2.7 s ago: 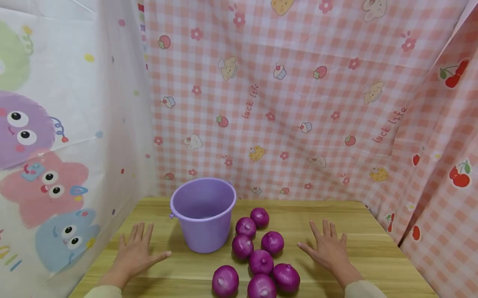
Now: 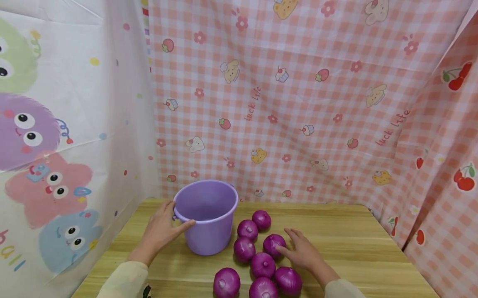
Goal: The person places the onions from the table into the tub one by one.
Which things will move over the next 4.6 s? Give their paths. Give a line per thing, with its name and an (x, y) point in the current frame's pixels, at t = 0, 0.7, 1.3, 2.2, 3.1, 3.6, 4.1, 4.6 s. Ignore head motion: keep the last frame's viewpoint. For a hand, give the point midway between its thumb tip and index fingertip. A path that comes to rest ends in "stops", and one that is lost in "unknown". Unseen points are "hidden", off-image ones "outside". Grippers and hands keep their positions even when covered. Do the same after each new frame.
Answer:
purple onion: (274, 246) (274, 246) (274, 246) (278, 240) (265, 217) (257, 208) (245, 199) (235, 194)
right hand: (277, 233) (273, 236) (271, 238) (275, 233) (265, 211) (257, 201) (245, 194) (234, 189)

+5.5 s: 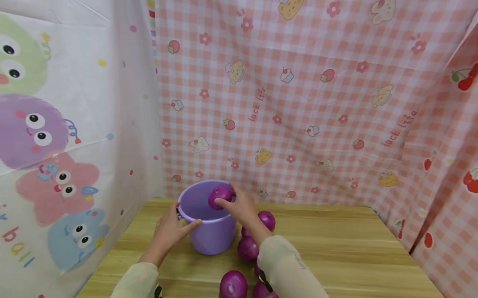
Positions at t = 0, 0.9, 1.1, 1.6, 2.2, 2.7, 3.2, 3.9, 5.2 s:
right hand: (223, 188) (231, 187) (234, 187) (243, 188) (256, 195) (269, 210) (279, 226) (294, 255) (291, 272)

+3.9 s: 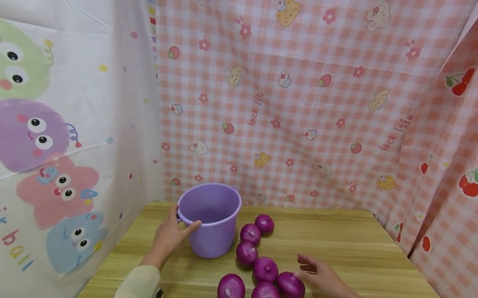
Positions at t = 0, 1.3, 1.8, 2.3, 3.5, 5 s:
purple onion: (291, 286) (289, 283) (291, 281) (292, 271) (263, 207) (225, 198)
right hand: (293, 258) (290, 276) (291, 272) (291, 263) (262, 201) (225, 193)

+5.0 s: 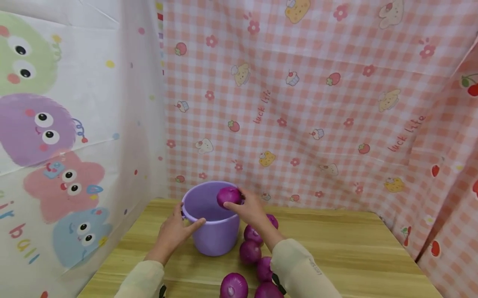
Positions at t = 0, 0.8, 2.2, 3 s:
purple onion: (229, 197) (220, 219) stops
right hand: (230, 192) (240, 191) (262, 221) (276, 256)

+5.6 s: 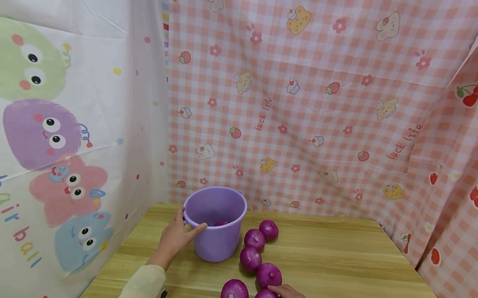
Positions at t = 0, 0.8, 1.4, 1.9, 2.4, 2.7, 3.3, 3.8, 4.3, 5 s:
purple onion: (267, 295) (266, 290) (265, 262) (263, 251) (260, 237) (253, 223) (245, 202) (240, 200) (228, 214) (217, 222)
right hand: (266, 289) (266, 281) (265, 257) (264, 244) (261, 231) (253, 218) (247, 198) (241, 195) (241, 194) (250, 197)

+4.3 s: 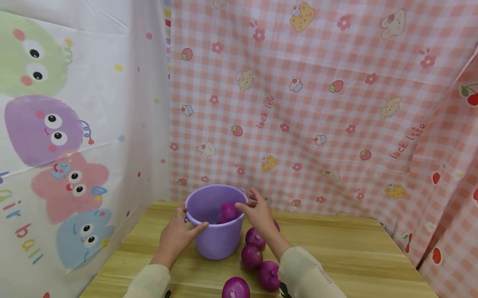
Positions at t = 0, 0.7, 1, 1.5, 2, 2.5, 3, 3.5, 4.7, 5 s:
purple onion: (229, 213) (218, 220) stops
right hand: (243, 193) (252, 196) (256, 199) (263, 213) (267, 226) (268, 242) (271, 258) (270, 266) stops

